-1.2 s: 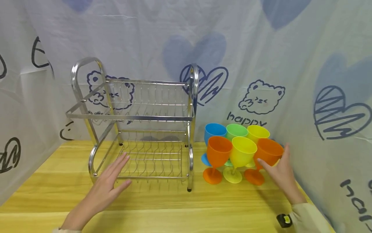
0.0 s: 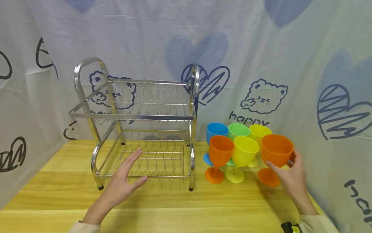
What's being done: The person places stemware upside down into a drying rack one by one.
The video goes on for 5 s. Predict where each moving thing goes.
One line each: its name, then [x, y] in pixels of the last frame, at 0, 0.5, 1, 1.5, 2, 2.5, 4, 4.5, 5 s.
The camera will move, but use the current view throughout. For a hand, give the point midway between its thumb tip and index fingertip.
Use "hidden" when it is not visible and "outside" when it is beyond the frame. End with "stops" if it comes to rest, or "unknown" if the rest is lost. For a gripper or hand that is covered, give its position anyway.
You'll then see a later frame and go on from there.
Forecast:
orange plastic goblet: [276, 155] [260, 158] [235, 164] [215, 168] [201, 174] [196, 176] [194, 154] [195, 153] [202, 150]
left hand: [147, 160] [157, 160] [168, 161] [182, 163] [190, 166] [190, 170] [171, 152] [173, 151] [168, 144]
right hand: [273, 152] [257, 154] [233, 161] [211, 165] [197, 171] [192, 173] [204, 151] [198, 150] [206, 147]

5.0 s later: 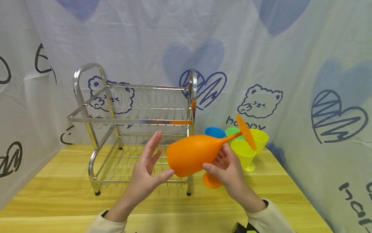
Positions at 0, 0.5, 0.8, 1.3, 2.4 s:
orange plastic goblet: [199, 153] [210, 149] [215, 142] [218, 130] [175, 93]
left hand: [166, 148] [115, 111] [81, 95] [85, 104] [86, 107]
right hand: [203, 150] [213, 146] [219, 139] [222, 122] [179, 89]

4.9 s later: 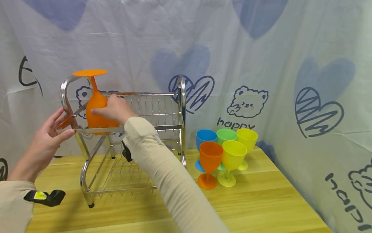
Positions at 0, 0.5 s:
right hand: [104, 109] [90, 97]

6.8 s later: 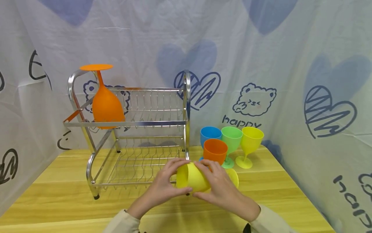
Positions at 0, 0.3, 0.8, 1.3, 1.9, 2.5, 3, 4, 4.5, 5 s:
yellow plastic goblet: [196, 178] [198, 170] [191, 158] [188, 156] [190, 156] [200, 153] [205, 148] [208, 122] [192, 104] [165, 90]
left hand: [190, 171] [184, 165] [171, 157] [169, 155] [170, 154] [136, 145] [77, 115] [82, 112] stops
right hand: [192, 176] [200, 170] [208, 165] [197, 151] [193, 151] [203, 148] [207, 144] [209, 117] [194, 98] [167, 85]

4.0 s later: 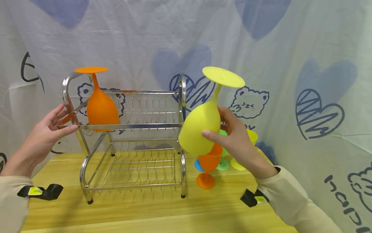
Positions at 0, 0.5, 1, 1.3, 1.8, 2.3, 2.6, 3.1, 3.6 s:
yellow plastic goblet: [203, 124] [188, 106] [160, 93] [153, 90] [141, 94] [133, 103] [132, 105] stops
right hand: [204, 119] [189, 100] [163, 88] [155, 86] [142, 91] [134, 100] [132, 103] [133, 99] [133, 81]

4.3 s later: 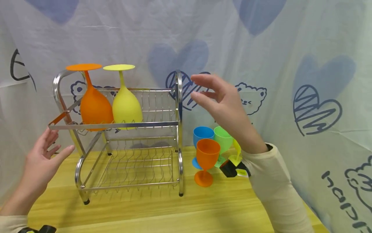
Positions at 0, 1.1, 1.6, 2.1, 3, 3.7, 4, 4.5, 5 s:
orange plastic goblet: [207, 157] [207, 157] [207, 156] [207, 157] [196, 168] [188, 178] [188, 178] [186, 162] [184, 158]
left hand: [67, 135] [112, 156] [132, 157] [138, 158] [171, 162] [183, 170] [184, 171] [171, 158] [164, 152]
right hand: [191, 89] [216, 139] [211, 150] [208, 153] [194, 164] [185, 174] [185, 174] [195, 168] [197, 159]

